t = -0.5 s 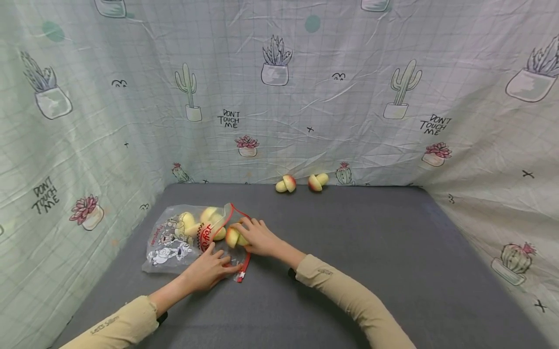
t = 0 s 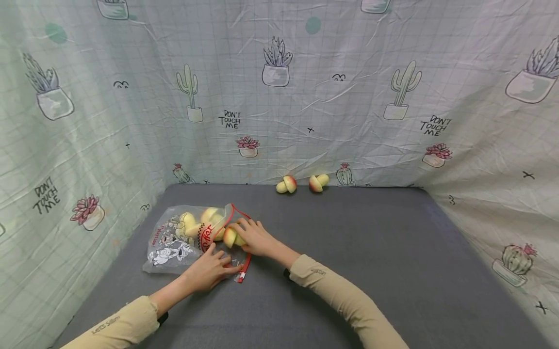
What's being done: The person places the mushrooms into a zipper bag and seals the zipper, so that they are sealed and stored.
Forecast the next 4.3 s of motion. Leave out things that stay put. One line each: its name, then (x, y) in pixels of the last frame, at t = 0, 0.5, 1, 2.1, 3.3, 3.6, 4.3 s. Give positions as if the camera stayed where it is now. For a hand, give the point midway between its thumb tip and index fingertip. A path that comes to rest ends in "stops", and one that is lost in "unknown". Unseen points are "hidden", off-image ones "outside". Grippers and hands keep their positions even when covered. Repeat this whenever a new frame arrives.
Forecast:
yellow toy mushroom with reddish cap: (233, 238) (232, 237) (234, 236) (231, 236) (222, 233) (220, 231) (218, 229)
right hand: (232, 237) (231, 238) (238, 240) (242, 245) (231, 244) stops

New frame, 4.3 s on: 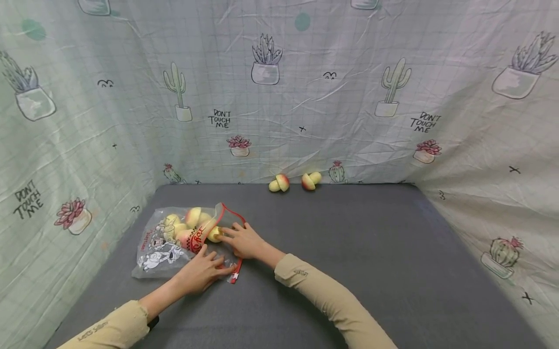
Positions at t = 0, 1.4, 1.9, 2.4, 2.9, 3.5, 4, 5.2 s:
yellow toy mushroom with reddish cap: (310, 180) (310, 180) (310, 180) (310, 180) (309, 181) (309, 180) (304, 185) (304, 190)
right hand: (221, 244) (250, 235) (275, 217) (295, 200) (308, 184) (308, 187) (305, 194) (305, 194)

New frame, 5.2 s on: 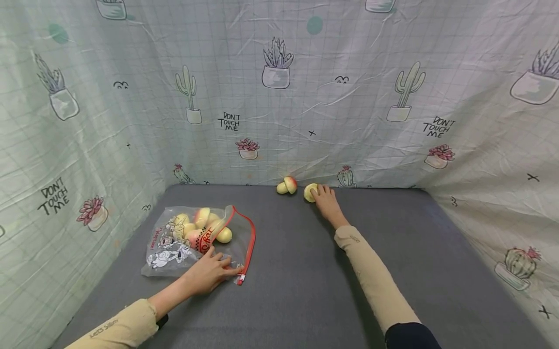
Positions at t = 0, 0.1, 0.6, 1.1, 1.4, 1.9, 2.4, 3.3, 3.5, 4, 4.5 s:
yellow toy mushroom with reddish cap: (312, 193) (313, 193) (309, 196) (303, 201) (299, 206) (293, 216) (285, 221) (256, 234) (249, 237) (239, 243) (230, 247)
right hand: (313, 197) (313, 197) (311, 198) (305, 204) (303, 209) (297, 218) (290, 224) (261, 236) (254, 238) (242, 244) (233, 248)

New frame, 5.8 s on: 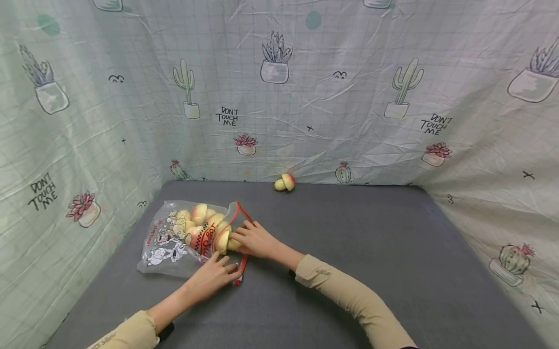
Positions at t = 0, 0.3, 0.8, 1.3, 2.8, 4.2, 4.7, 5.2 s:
yellow toy mushroom with reddish cap: (227, 242) (228, 243) (228, 243) (224, 243) (215, 238) (210, 238) stops
right hand: (230, 245) (235, 249) (240, 252) (237, 251) (222, 250) (225, 255) (232, 251) (245, 243)

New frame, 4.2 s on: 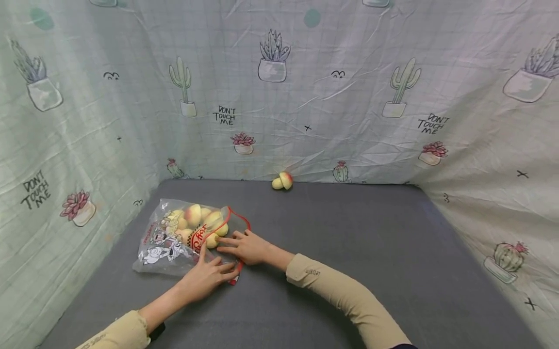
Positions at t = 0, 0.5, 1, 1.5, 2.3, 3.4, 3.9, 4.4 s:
right hand: (223, 255) (230, 251) (243, 243) (255, 233) (275, 204) (279, 189) stops

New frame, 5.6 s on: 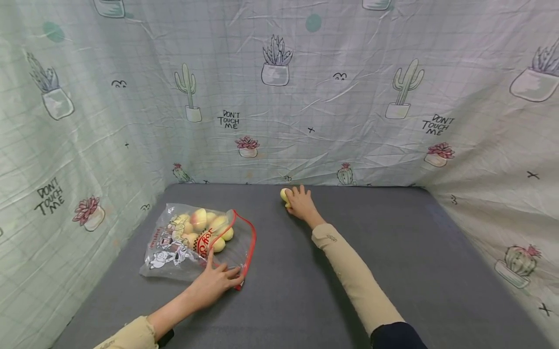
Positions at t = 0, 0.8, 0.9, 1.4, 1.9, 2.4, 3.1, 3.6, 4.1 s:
yellow toy mushroom with reddish cap: (288, 197) (290, 201) (290, 201) (291, 205) (291, 208) (287, 216) (270, 230) (259, 238) (246, 243)
right hand: (285, 201) (282, 203) (282, 203) (284, 205) (289, 209) (288, 217) (275, 235) (264, 243) (247, 249)

